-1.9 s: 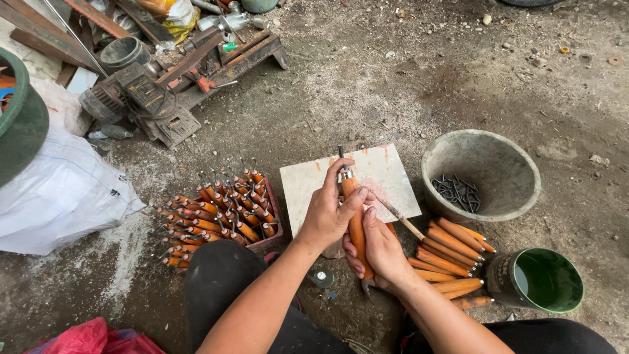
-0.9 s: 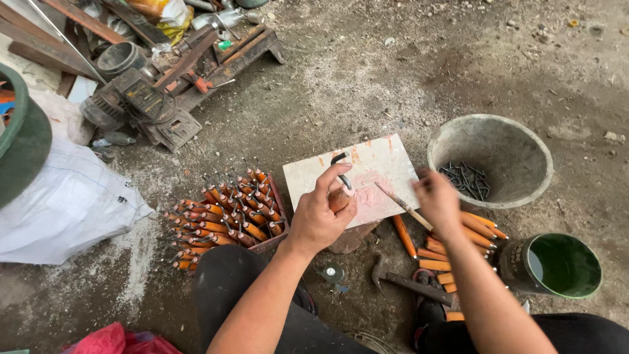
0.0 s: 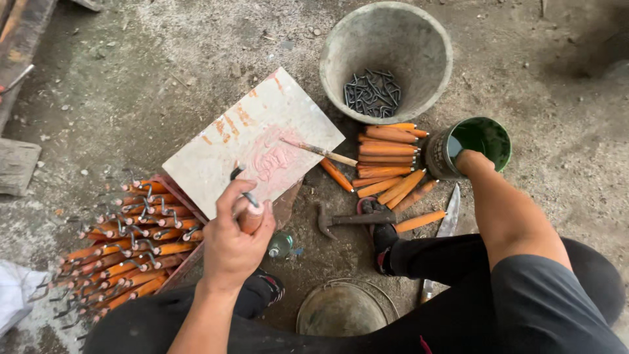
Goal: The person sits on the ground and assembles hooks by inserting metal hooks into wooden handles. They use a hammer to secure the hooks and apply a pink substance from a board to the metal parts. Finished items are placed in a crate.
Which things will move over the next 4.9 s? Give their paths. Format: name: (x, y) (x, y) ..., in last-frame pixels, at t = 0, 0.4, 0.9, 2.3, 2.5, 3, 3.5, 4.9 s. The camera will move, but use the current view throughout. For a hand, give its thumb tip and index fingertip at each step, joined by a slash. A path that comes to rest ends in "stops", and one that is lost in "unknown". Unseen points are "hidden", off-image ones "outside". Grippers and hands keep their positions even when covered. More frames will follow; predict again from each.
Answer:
orange wooden handle with fitted metal hook: (251, 216) (275, 221) (273, 240) (263, 259) (260, 258) (259, 251) (259, 264) (265, 244)
left hand: (270, 208)/(243, 184) (294, 215)/(270, 192) (299, 238)/(270, 212) (292, 257)/(271, 216) (288, 255)/(265, 215) (282, 248)/(255, 213) (291, 259)/(267, 217) (285, 239)/(255, 215)
right hand: (455, 159)/(465, 164) (450, 106)/(470, 112) (280, 289)/(271, 246) (283, 280)/(266, 263) (279, 291)/(270, 252) (292, 270)/(294, 242) (266, 278)/(243, 277) (266, 292)/(273, 241)

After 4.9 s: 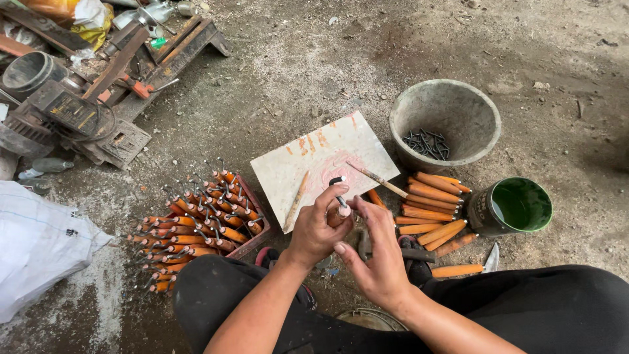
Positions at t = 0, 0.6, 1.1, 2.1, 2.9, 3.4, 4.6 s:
orange wooden handle with fitted metal hook: (339, 213) (343, 215) (344, 222) (342, 217) (336, 212) (332, 209) (325, 216)
left hand: (352, 217)/(341, 185) (355, 221)/(346, 189) (361, 229)/(354, 197) (359, 225)/(348, 190) (352, 215)/(338, 183) (352, 209)/(336, 179) (314, 203)/(311, 191)
right hand: (338, 246)/(358, 200) (344, 238)/(356, 199) (368, 224)/(361, 211) (378, 213)/(356, 208) (347, 237)/(350, 200) (346, 229)/(355, 194) (341, 224)/(325, 240)

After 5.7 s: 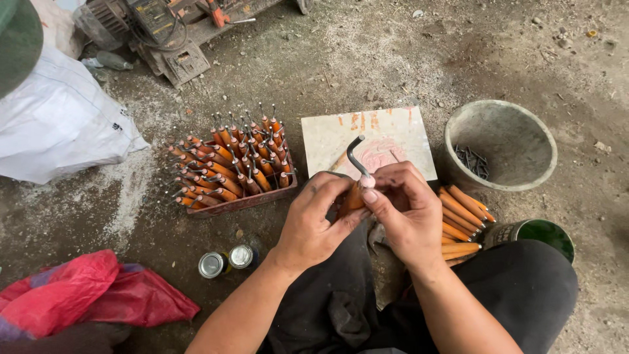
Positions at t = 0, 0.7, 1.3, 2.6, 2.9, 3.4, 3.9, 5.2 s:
orange wooden handle with fitted metal hook: (356, 195) (266, 183) (264, 177) (276, 179) (276, 179) hidden hidden hidden
left hand: (362, 214)/(352, 186) (267, 184)/(254, 163) (267, 182)/(258, 171) (276, 192)/(268, 186) (282, 189)/(277, 184) (302, 126)/(298, 116) (376, 162)/(359, 174) (348, 202)/(344, 194)
right hand: (366, 193)/(371, 185) (449, 186)/(442, 198) (424, 198)/(424, 210) (416, 201)/(419, 208) (422, 198)/(426, 199) (498, 201)/(500, 207) (560, 212)/(565, 216) (461, 162)/(463, 163)

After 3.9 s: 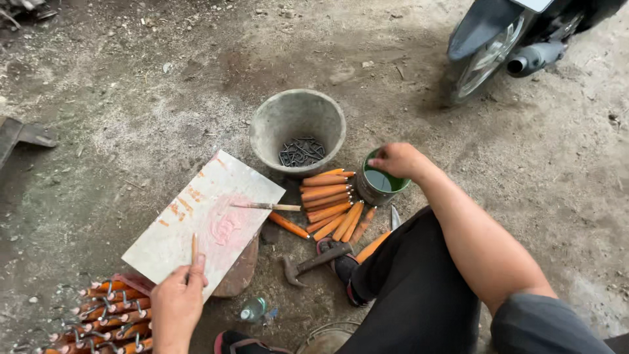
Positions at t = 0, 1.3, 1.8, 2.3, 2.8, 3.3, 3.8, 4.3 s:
bent dark metal hook: hidden hidden (294, 128) (310, 164) (330, 205) (329, 180) (356, 134) (381, 107)
left hand: (200, 259)/(201, 278) (229, 290)/(223, 282) (229, 271)/(223, 261) (243, 262)/(234, 254) (222, 272)/(215, 268) (252, 270)/(243, 266) (335, 236)/(328, 228) (338, 224)/(343, 215)
right hand: (367, 158)/(375, 155) (304, 150)/(306, 149) (290, 128)/(293, 131) (312, 171)/(319, 167) (333, 210)/(336, 201) (336, 171)/(326, 171) (362, 124)/(362, 124) (376, 87)/(378, 94)

